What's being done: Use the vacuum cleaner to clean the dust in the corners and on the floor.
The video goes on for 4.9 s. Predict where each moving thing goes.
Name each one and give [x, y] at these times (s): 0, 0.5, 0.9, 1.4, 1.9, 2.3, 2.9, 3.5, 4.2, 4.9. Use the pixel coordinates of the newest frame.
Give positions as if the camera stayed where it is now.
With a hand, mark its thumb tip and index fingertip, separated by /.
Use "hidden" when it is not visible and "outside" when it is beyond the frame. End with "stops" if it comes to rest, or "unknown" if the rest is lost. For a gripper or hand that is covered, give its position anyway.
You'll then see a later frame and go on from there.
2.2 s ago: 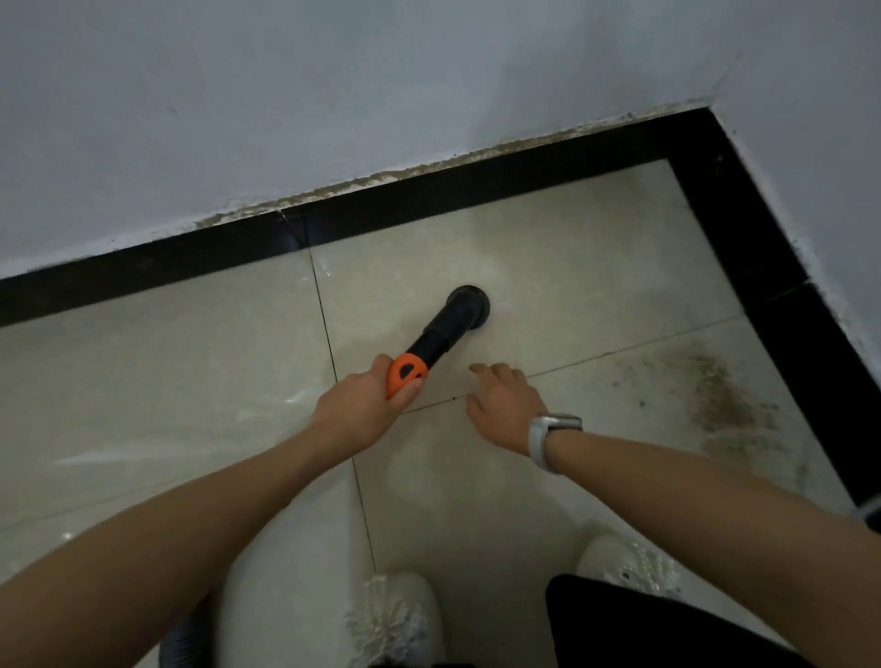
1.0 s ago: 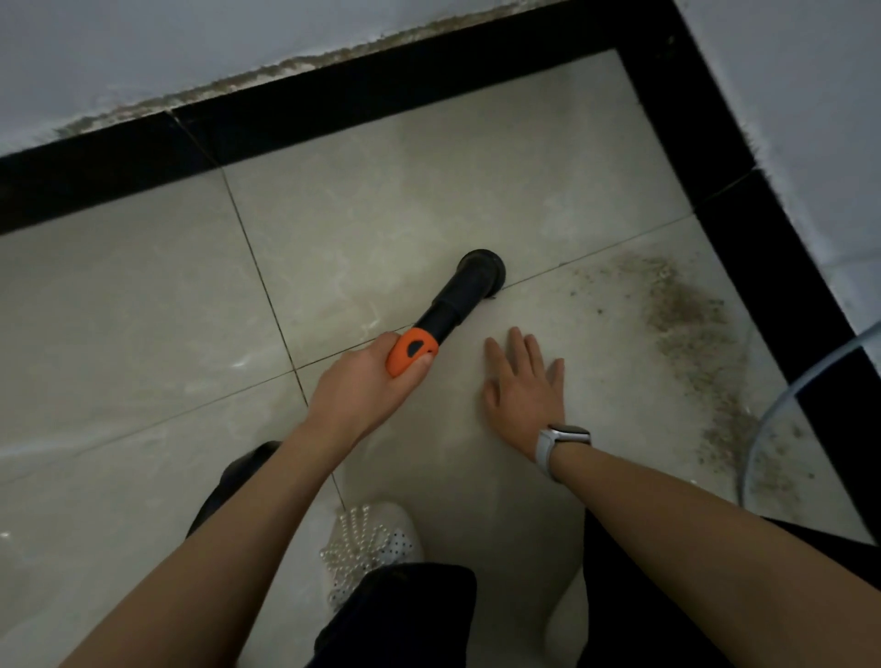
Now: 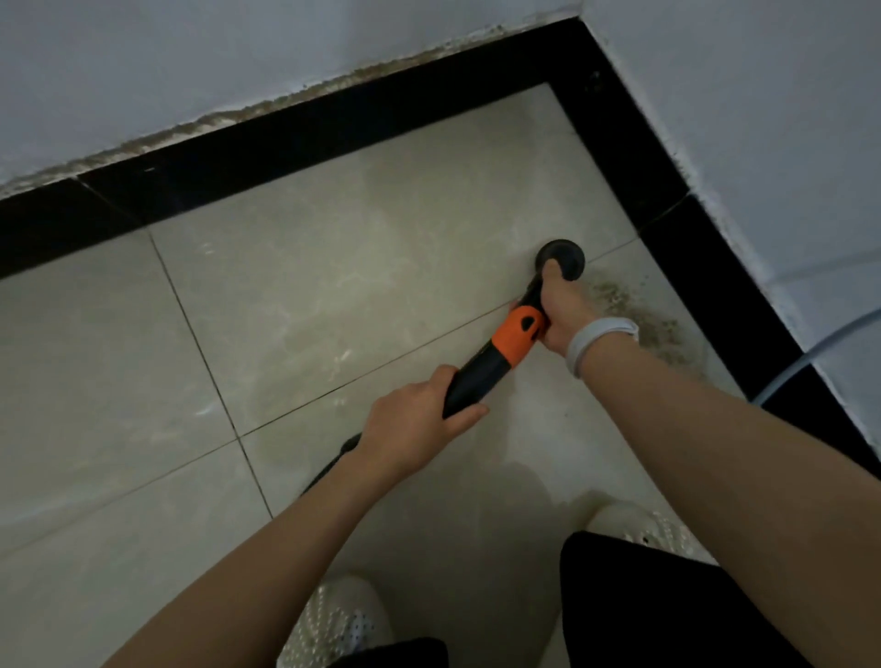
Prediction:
black vacuum hose wand with orange collar and round brush: [519, 333] [346, 436] [352, 426] [268, 453] [117, 586] [257, 370] hidden hidden hidden [315, 462]
left hand: [484, 399]/[456, 371] [355, 460]/[324, 456] [360, 450]/[325, 453] [274, 471]/[259, 490] [136, 574]/[126, 608] [286, 382]/[259, 377] unknown
right hand: [544, 262]/[537, 283] [385, 343]/[390, 366] [382, 334]/[378, 356] [284, 352]/[291, 378] [106, 477]/[141, 488] [225, 251]/[261, 281] unknown

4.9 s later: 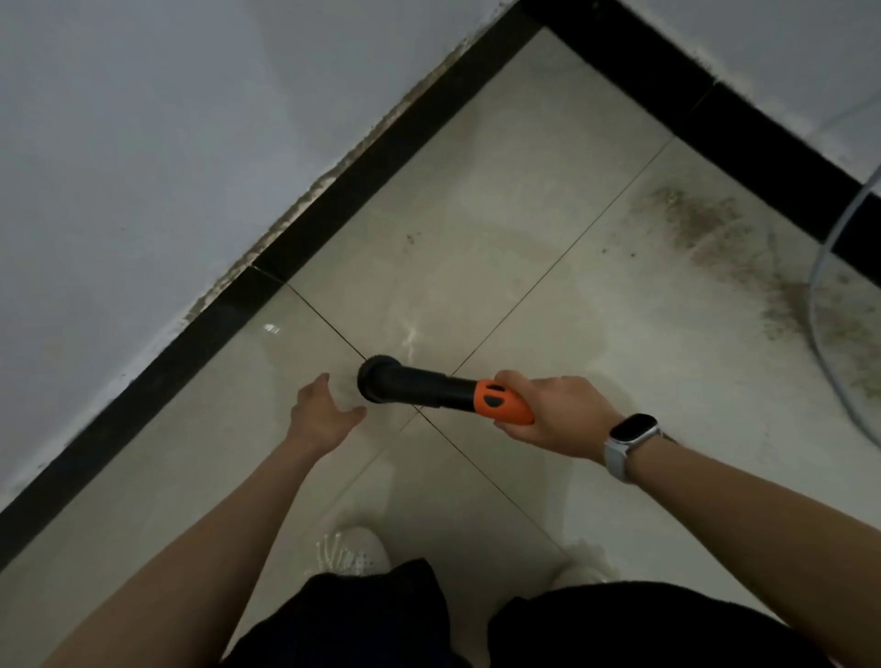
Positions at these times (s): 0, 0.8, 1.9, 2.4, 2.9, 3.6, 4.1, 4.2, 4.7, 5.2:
black vacuum hose wand with orange collar and round brush: [501, 401] [471, 376] [475, 289] [516, 305] [585, 377] [483, 412] [642, 320] [650, 312] [687, 246] [674, 232]
left hand: [368, 405]/[321, 370] [392, 428]/[328, 368] [393, 430]/[339, 356] [394, 429]/[339, 355] [400, 407]/[362, 359] [372, 425]/[333, 379] [535, 287]/[516, 245] [588, 261]/[568, 218] [658, 235]/[623, 194] [700, 216]/[666, 205]
right hand: [493, 413]/[491, 371] [462, 384]/[467, 348] [462, 296]/[490, 284] [501, 316]/[524, 292] [567, 385]/[589, 351] [472, 423]/[483, 385] [637, 354]/[649, 353] [656, 370]/[669, 381] [678, 302]/[694, 317] [658, 275]/[677, 290]

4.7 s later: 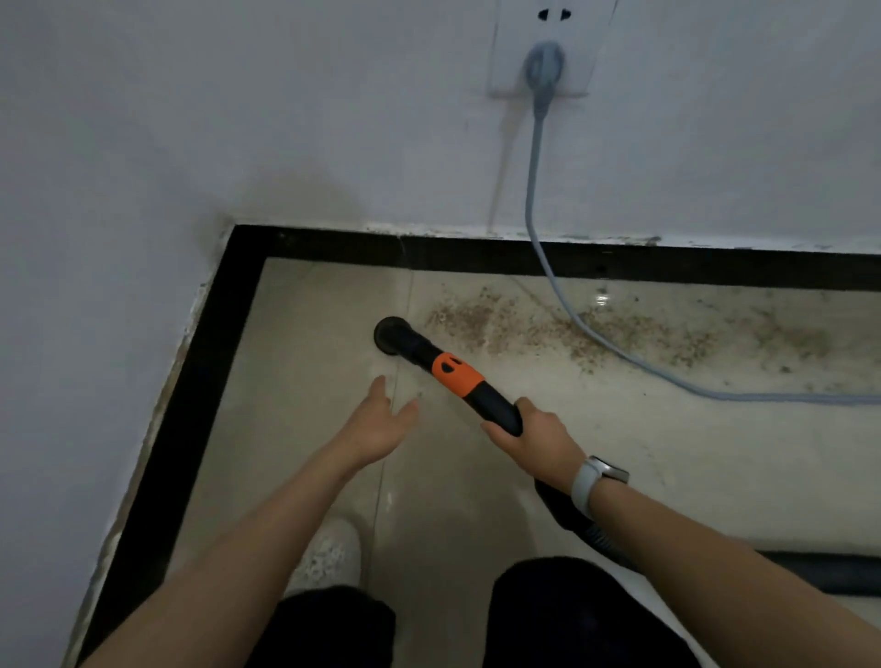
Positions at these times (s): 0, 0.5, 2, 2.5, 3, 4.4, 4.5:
black vacuum hose wand with orange collar and round brush: [457, 375] [443, 367] [483, 344] [456, 338] [567, 356] [508, 350] [467, 345]
left hand: [420, 395]/[381, 369] [451, 344]/[430, 339] [401, 437]/[374, 366] [397, 439]/[382, 359] stops
right hand: [482, 424]/[505, 424] [450, 416]/[474, 415] [483, 374]/[506, 378] [462, 367]/[484, 365] [554, 390]/[578, 402] [495, 382]/[515, 388] [462, 379]/[483, 380]

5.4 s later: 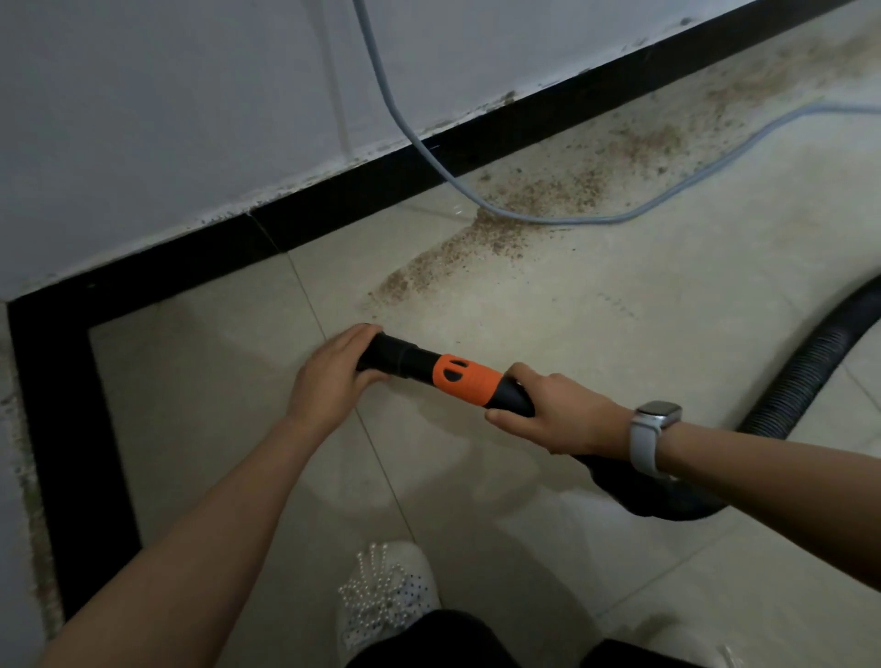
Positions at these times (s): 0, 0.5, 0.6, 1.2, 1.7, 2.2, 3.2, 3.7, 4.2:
black vacuum hose wand with orange collar and round brush: [465, 379] [484, 368] [478, 409] [479, 485] [548, 410] [585, 381] [507, 337] [501, 353] [421, 425]
left hand: [387, 367]/[380, 325] [358, 422]/[315, 372] [357, 434]/[318, 383] [327, 428]/[314, 385] [392, 418]/[343, 367] [393, 422]/[346, 354] [393, 423]/[346, 353] [393, 422]/[345, 354] [378, 425]/[302, 388]
right hand: [483, 412]/[500, 389] [464, 367]/[467, 339] [458, 409]/[457, 380] [457, 486]/[444, 456] [520, 412]/[520, 378] [563, 397]/[584, 352] [500, 358]/[515, 331] [492, 373]/[508, 342] [425, 441]/[422, 400]

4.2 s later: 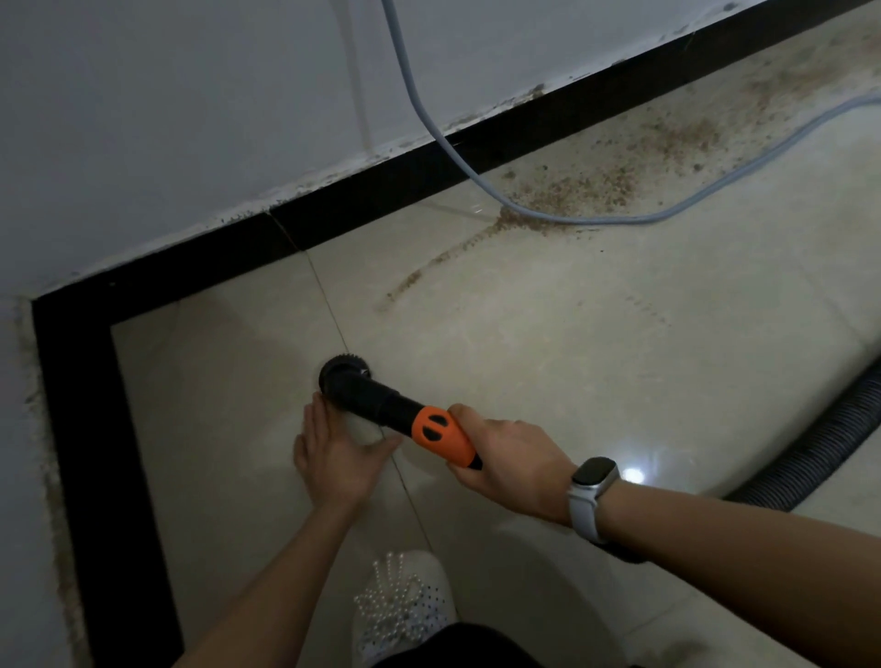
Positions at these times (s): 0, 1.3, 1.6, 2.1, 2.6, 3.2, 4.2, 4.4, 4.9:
black vacuum hose wand with orange collar and round brush: [442, 434] [423, 375] [450, 422] [500, 384] [551, 299] [576, 306] [732, 383] [678, 435] [759, 494]
left hand: [396, 429]/[320, 390] [368, 438]/[311, 400] [341, 442]/[310, 407] [350, 416]/[321, 387] [435, 406]/[395, 344] [433, 407]/[394, 343] [515, 430]/[486, 365] [510, 439]/[485, 368] [530, 438]/[502, 373]
right hand: [445, 450]/[442, 408] [425, 393]/[430, 354] [452, 443]/[447, 402] [499, 406]/[497, 367] [539, 319]/[570, 316] [567, 327]/[588, 313] [710, 409]/[741, 407] [672, 461]/[695, 440] [751, 519]/[771, 494]

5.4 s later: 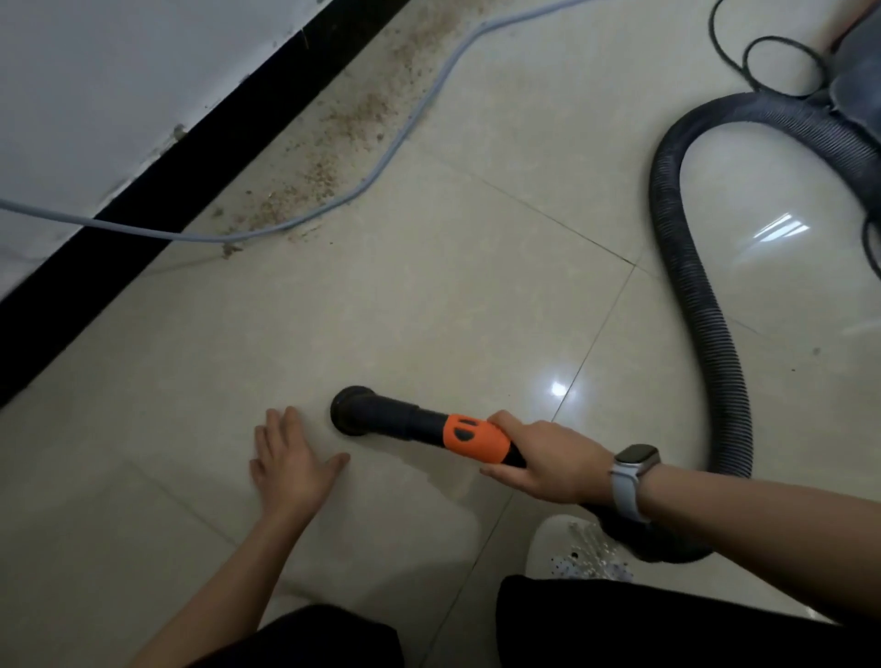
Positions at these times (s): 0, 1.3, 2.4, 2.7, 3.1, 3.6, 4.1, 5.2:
black vacuum hose wand with orange collar and round brush: [476, 438] [583, 410] [526, 390] [522, 459] [472, 347] [423, 154] [346, 116] [331, 214]
grey-blue power cord: [355, 193] [355, 193] [355, 193] [355, 193] [355, 193] [355, 193] [351, 192] [401, 335]
left hand: [341, 447]/[282, 406] [401, 451]/[373, 393] [369, 466]/[343, 404] [348, 461]/[315, 411] [343, 415]/[320, 391] [318, 197]/[293, 186] [246, 242]/[232, 209] [351, 325]/[353, 327]
right hand: [476, 463]/[483, 428] [565, 421]/[571, 396] [513, 398]/[522, 376] [508, 463]/[502, 434] [462, 359]/[471, 330] [406, 173]/[418, 173] [336, 144]/[353, 149] [341, 242]/[348, 225]

